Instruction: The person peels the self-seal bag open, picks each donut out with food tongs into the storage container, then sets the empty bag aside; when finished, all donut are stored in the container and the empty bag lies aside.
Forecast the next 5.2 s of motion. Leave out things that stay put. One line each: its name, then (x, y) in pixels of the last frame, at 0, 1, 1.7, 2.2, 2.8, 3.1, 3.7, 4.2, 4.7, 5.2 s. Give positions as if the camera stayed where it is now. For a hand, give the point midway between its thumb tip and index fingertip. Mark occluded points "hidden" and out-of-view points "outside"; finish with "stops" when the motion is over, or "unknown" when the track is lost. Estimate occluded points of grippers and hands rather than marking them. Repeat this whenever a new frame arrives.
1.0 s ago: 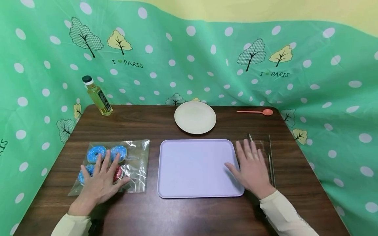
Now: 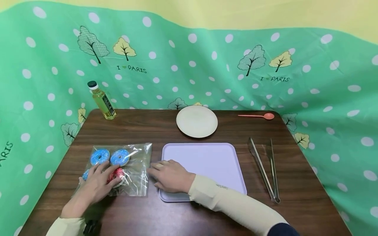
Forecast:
right hand: (156, 179) (141, 180) (149, 177) (153, 176) (159, 175) (152, 170) (152, 162) (161, 163) (169, 162) (211, 163)

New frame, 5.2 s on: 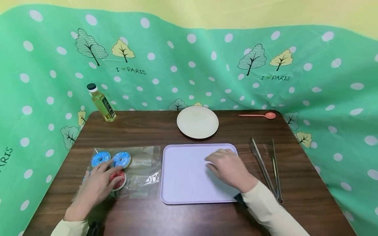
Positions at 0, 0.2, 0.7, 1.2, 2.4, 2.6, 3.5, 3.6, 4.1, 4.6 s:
metal food tongs: (267, 168) (267, 168) (266, 163) (267, 166) (250, 153) (240, 152) (204, 163) (201, 163) (190, 166) (181, 165)
left hand: (127, 175) (129, 176) (127, 174) (127, 174) (122, 173) (122, 173) (119, 172) stops
right hand: (212, 164) (240, 162) (272, 166) (275, 173) (262, 162) (255, 161) (220, 169) (218, 170) (208, 170) (199, 171)

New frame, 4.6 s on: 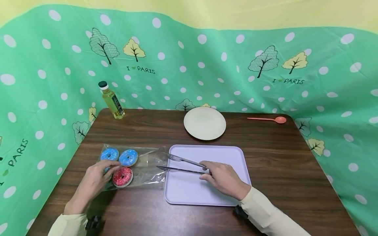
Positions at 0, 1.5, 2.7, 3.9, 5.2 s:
metal food tongs: (188, 167) (161, 166) (148, 166) (168, 167) (189, 163)
red sprinkled donut: (122, 176) (122, 176) (118, 172) (136, 171) (155, 161)
right hand: (205, 173) (176, 168) (163, 166) (182, 168) (204, 166)

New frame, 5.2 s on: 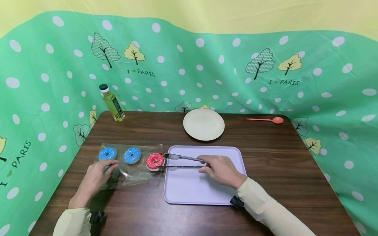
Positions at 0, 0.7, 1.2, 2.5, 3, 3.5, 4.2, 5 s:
metal food tongs: (188, 163) (204, 161) (218, 161) (221, 158) (201, 160) (182, 161) (169, 160) (162, 159)
red sprinkled donut: (155, 161) (172, 156) (187, 152) (193, 153) stops
right hand: (203, 166) (221, 166) (235, 166) (239, 164) (218, 165) (200, 165) (184, 162) (177, 161)

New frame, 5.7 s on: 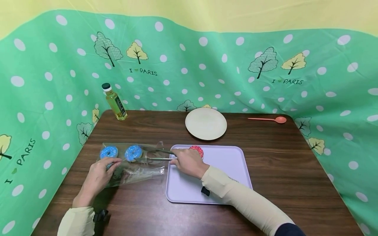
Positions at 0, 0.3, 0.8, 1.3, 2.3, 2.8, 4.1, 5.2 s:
metal food tongs: (162, 155) (163, 155) (163, 158) (174, 159) (192, 163) (211, 164) (245, 171) (249, 171)
blue sprinkled donut: (133, 153) (134, 153) (135, 156) (143, 158) (159, 156) (178, 153) (215, 152) (221, 154)
right hand: (175, 158) (176, 158) (176, 160) (186, 163) (207, 167) (227, 170) (265, 182) (270, 182)

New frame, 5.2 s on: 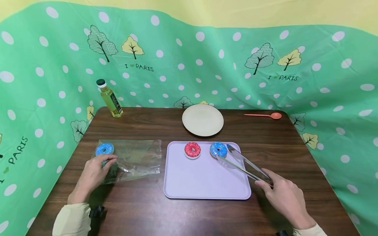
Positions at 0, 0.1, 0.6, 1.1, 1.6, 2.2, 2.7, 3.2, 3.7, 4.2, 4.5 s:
metal food tongs: (246, 167) (246, 166) (237, 163) (216, 164) (199, 162) (175, 161) (160, 162) (154, 163) (143, 165) (137, 166) (134, 166)
right hand: (266, 176) (266, 176) (254, 172) (231, 169) (214, 167) (191, 164) (176, 164) (169, 164) (157, 165) (149, 166) (147, 167)

